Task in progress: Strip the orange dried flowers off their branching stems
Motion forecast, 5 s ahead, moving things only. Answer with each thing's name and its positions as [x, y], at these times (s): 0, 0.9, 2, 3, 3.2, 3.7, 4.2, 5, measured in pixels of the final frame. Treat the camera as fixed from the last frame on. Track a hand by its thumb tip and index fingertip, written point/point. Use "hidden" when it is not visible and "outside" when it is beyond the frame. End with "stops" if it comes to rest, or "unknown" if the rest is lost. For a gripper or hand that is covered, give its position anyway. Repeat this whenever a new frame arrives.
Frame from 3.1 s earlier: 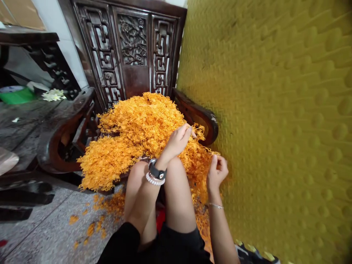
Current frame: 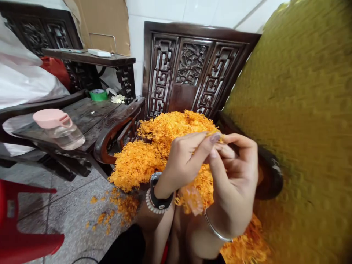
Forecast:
branching orange flower stem: [199, 180] [202, 167] [194, 172] [197, 170] [201, 162] [190, 165] [188, 181] [192, 175]
left hand: [216, 139]/[231, 143] [186, 138]/[190, 139] [198, 145]/[191, 151] [183, 137]/[178, 151] [175, 134]/[173, 149] [178, 147]/[185, 148] [197, 154]/[196, 166] [175, 138]/[178, 154]
right hand: [211, 150]/[225, 140] [255, 154]/[265, 141] [204, 142]/[199, 151] [231, 139]/[222, 156] [239, 139]/[226, 156] [223, 140]/[206, 151] [229, 142]/[216, 164] [246, 144]/[237, 163]

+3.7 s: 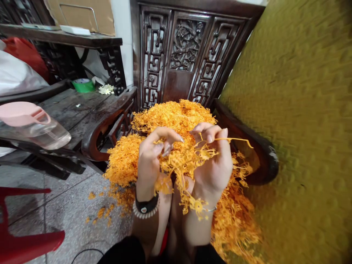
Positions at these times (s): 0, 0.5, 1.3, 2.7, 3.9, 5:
branching orange flower stem: [190, 160] [188, 176] [192, 170] [202, 186] [213, 195] [256, 241]
left hand: [176, 140]/[184, 140] [198, 146]/[196, 160] [172, 129]/[175, 148] [215, 155]/[198, 169] [230, 167]/[215, 176] [190, 159]/[194, 194]
right hand: [227, 129]/[207, 143] [235, 131]/[219, 156] [254, 132]/[242, 154] [260, 133]/[241, 154] [285, 142]/[267, 161] unknown

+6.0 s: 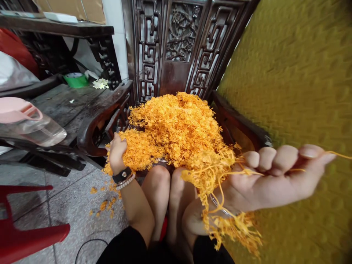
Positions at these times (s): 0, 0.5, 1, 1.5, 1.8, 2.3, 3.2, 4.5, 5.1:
branching orange flower stem: [220, 176] [220, 175] [210, 173] [188, 159] [176, 158] [162, 154] [158, 156] [154, 165] [157, 150]
right hand: [337, 150]/[304, 156] [337, 145]/[300, 153] [312, 135]/[280, 147] [197, 138]/[193, 122] [173, 150]/[170, 145] [160, 141]/[159, 141] [162, 131]/[158, 138] [156, 150]/[162, 161] [163, 133]/[164, 141]

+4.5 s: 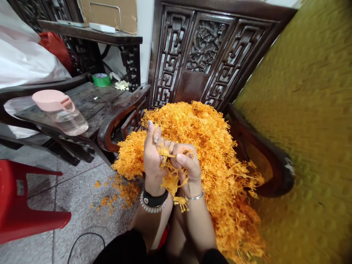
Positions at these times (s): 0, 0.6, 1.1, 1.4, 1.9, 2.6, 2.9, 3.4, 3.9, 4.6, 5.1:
branching orange flower stem: [172, 170] [175, 155] [179, 161] [192, 175] [210, 181] [216, 193] [226, 205] [230, 192] [221, 193] [203, 195] [206, 191]
handful of orange flower heads: hidden hidden hidden hidden hidden hidden [183, 155] [163, 168] [194, 159] [178, 155] [187, 156]
right hand: [177, 156]/[179, 167] [184, 140]/[182, 148] [193, 139]/[194, 152] [203, 147]/[202, 163] [225, 142]/[222, 158] [215, 161]/[219, 155] [266, 154]/[238, 158] [253, 158]/[259, 153] [220, 154]/[228, 146] [190, 167]/[196, 175] unknown

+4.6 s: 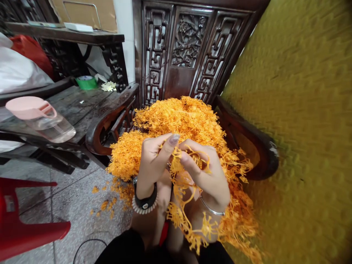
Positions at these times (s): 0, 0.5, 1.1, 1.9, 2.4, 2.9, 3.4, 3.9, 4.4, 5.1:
branching orange flower stem: [188, 183] [191, 179] [194, 174] [205, 171] [201, 172] [191, 172] [187, 172] [181, 174] [181, 167] [195, 170]
handful of orange flower heads: [163, 148] [172, 149] [184, 149] [174, 145] [174, 143] [174, 141] [172, 136] [171, 133] [156, 133] [137, 132]

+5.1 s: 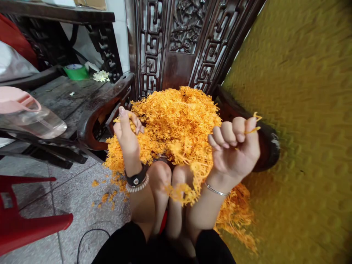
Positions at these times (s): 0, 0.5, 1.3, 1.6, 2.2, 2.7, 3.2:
branching orange flower stem: [195, 165] [216, 169] [222, 172] [222, 172] [207, 164] [202, 146] [207, 152]
handful of orange flower heads: [132, 126] [129, 141] hidden hidden hidden hidden hidden
left hand: [122, 108]/[135, 125] [137, 140]/[133, 130] [181, 169]/[172, 164] [175, 160]/[169, 160] [129, 134]/[129, 136] [146, 126]/[150, 125] [213, 146]/[215, 145]
right hand: [256, 115]/[242, 143] [304, 133]/[292, 157] [325, 154]/[311, 171] [319, 152]/[303, 163] [296, 127]/[269, 146] [258, 121]/[250, 123] [313, 131]/[293, 131]

